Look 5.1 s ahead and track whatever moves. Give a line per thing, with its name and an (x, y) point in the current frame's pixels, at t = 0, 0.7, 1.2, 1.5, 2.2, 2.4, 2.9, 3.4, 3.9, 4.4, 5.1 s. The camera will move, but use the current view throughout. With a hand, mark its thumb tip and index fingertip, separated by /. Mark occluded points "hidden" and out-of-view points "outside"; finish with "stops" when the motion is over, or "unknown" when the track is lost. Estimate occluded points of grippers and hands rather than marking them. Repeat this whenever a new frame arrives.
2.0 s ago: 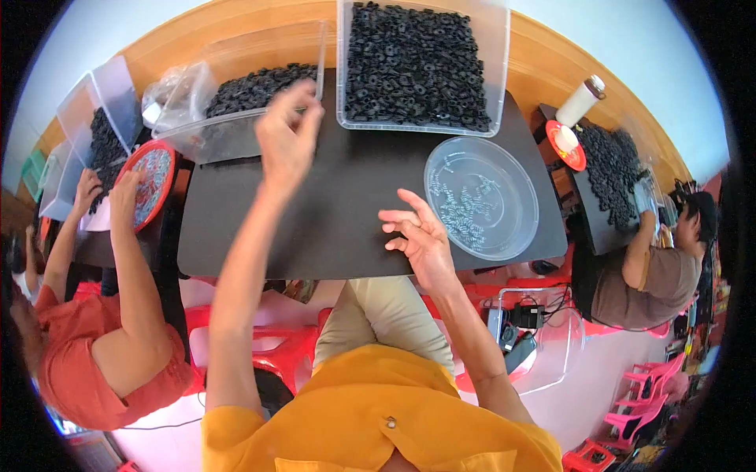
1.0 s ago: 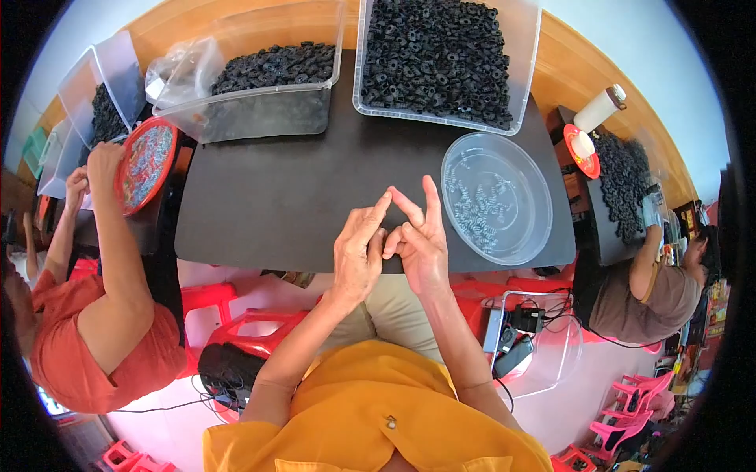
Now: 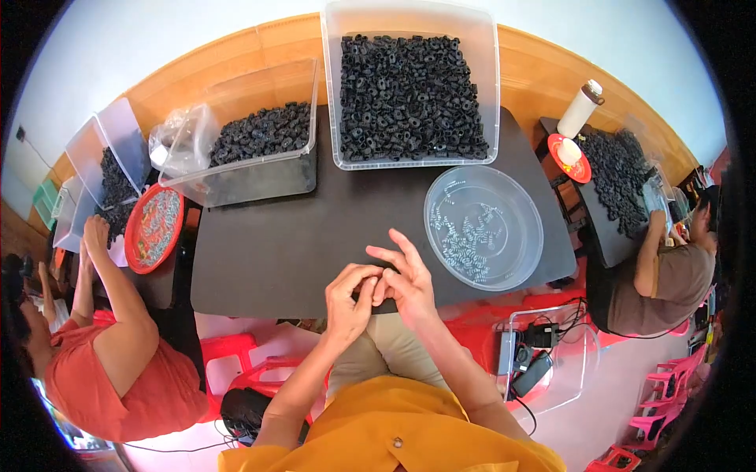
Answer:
black plastic cord-lock housing: hidden hidden hidden hidden (395, 210) (399, 208) (403, 214) (405, 207) (415, 213) stops
small metal spring: hidden hidden hidden hidden hidden hidden hidden (505, 222) (421, 207) hidden hidden
left hand: (371, 278)/(377, 268) (409, 85)/(422, 67) (415, 102)/(419, 93) (425, 104)/(424, 99) (388, 201)/(393, 201) (394, 200)/(400, 202) (400, 207)/(408, 205) (405, 211)/(408, 202) (413, 218)/(414, 209) stops
right hand: (388, 270)/(394, 232) (352, 289)/(350, 282) (353, 290)/(351, 285) (353, 290)/(350, 285) (431, 290)/(431, 284) (519, 226)/(518, 219) (505, 229)/(505, 226) (513, 223)/(508, 220) (425, 201)/(423, 201) (418, 207)/(419, 202) (426, 113)/(428, 111)

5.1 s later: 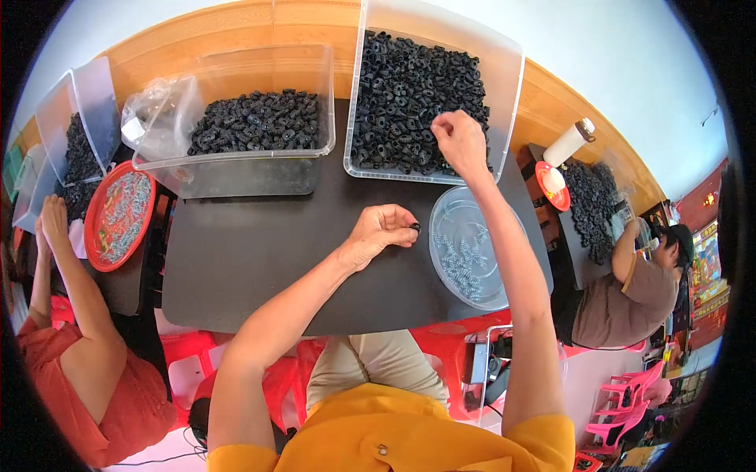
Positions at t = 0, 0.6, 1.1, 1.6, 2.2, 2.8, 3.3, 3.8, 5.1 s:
black plastic cord-lock plunger: hidden hidden hidden (431, 100) (437, 168) (421, 233) (422, 238) (418, 227) (415, 227)
right hand: (437, 127)/(438, 125) (432, 120)/(429, 115) (442, 99)/(437, 94) (433, 102)/(430, 97) (442, 166)/(438, 168) (430, 231)/(429, 228) (428, 234)/(427, 235) (424, 225)/(422, 224) (423, 225)/(423, 224)

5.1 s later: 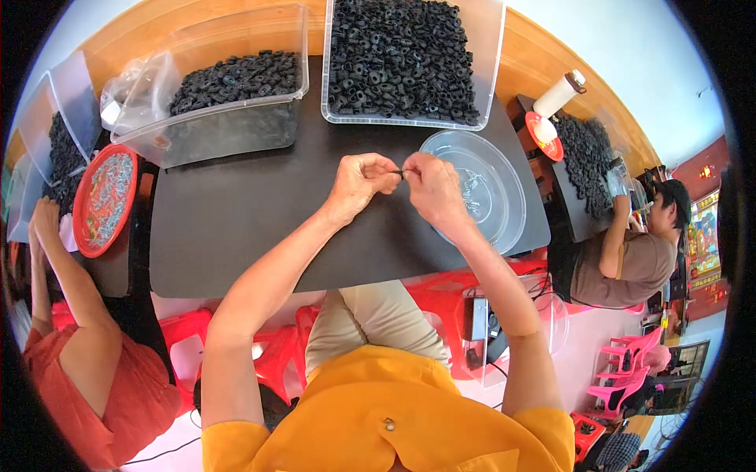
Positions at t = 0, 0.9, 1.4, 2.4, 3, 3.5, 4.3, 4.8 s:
black plastic cord-lock housing: (397, 172) (381, 154) (381, 155) hidden hidden hidden hidden hidden
small metal spring: hidden hidden hidden hidden hidden (476, 179) (414, 182) hidden
left hand: (400, 178)/(399, 173) (382, 158)/(378, 154) (374, 145)/(380, 146) (380, 149)/(387, 155) (395, 171)/(399, 163) (394, 170)/(401, 167) (403, 184)/(408, 178) (399, 176)/(405, 171)
right hand: (410, 172)/(410, 171) (383, 167)/(387, 149) (389, 164)/(387, 146) (383, 92)/(380, 83) (410, 179)/(407, 166) (480, 183)/(483, 176) (421, 184)/(422, 177) (415, 178)/(413, 169)

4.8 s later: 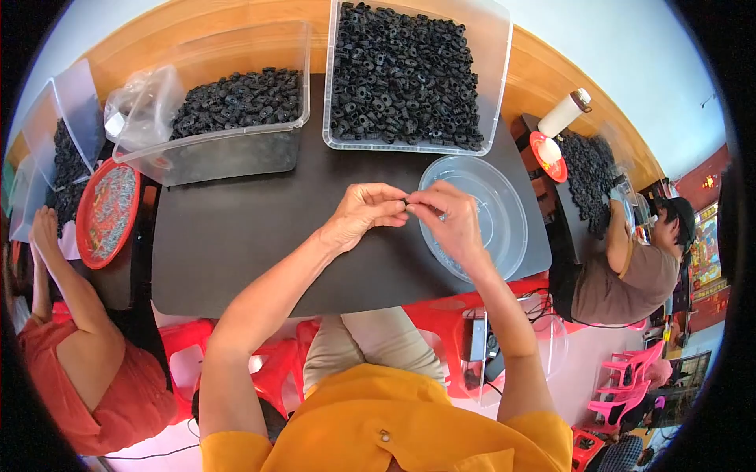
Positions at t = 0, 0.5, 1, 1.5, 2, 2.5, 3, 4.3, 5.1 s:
black plastic cord-lock plunger: hidden hidden hidden hidden (409, 81) (420, 205) (416, 211) hidden hidden
right hand: (416, 206)/(414, 197) (418, 106)/(415, 102) (403, 78)/(407, 73) (390, 95)/(390, 89) (412, 84)/(416, 81) (426, 205)/(421, 197) (424, 208)/(420, 205) (404, 210)/(406, 192) (395, 211)/(400, 193)

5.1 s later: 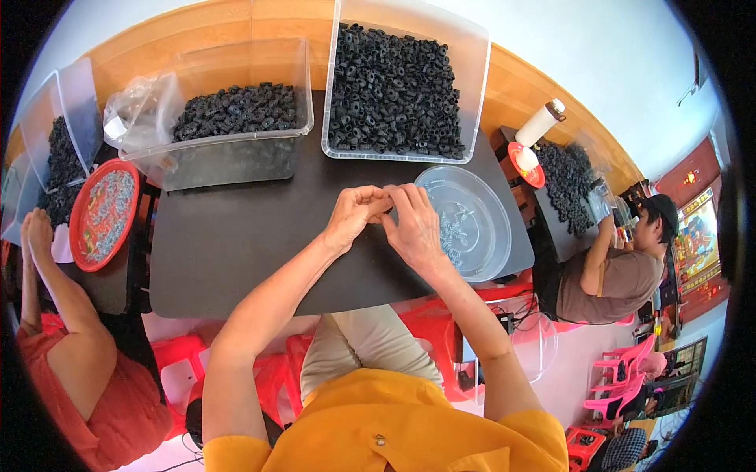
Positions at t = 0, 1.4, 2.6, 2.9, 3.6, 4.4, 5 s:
small metal spring: hidden hidden hidden (467, 212) (473, 214) (458, 209) (397, 195)
left hand: (389, 199)/(393, 201) (390, 201)/(393, 210) (388, 198)/(394, 204) (389, 203)/(395, 205) (392, 128)/(396, 122) (385, 182)/(389, 178) (387, 200)/(390, 194)
right hand: (388, 214)/(393, 197) (387, 212)/(403, 207) (478, 207)/(475, 202) (473, 212)/(476, 208) (478, 217)/(477, 211) (462, 213)/(461, 207) (403, 197)/(404, 192)

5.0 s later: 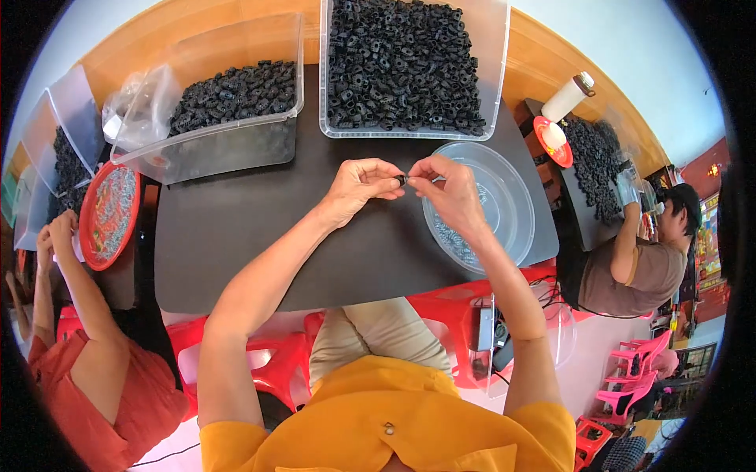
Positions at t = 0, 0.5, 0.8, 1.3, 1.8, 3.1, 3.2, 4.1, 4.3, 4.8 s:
black plastic cord-lock plunger: hidden hidden hidden hidden hidden (439, 76) (434, 126) (409, 184) (407, 186) hidden
right hand: (414, 179)/(416, 173) (414, 182)/(415, 173) (408, 181)/(407, 176) (439, 52)/(433, 48) (433, 61)/(430, 53) (446, 76)/(436, 69) (440, 128)/(429, 121) (415, 183)/(414, 181) (413, 183)/(414, 182) (409, 179)/(410, 176)

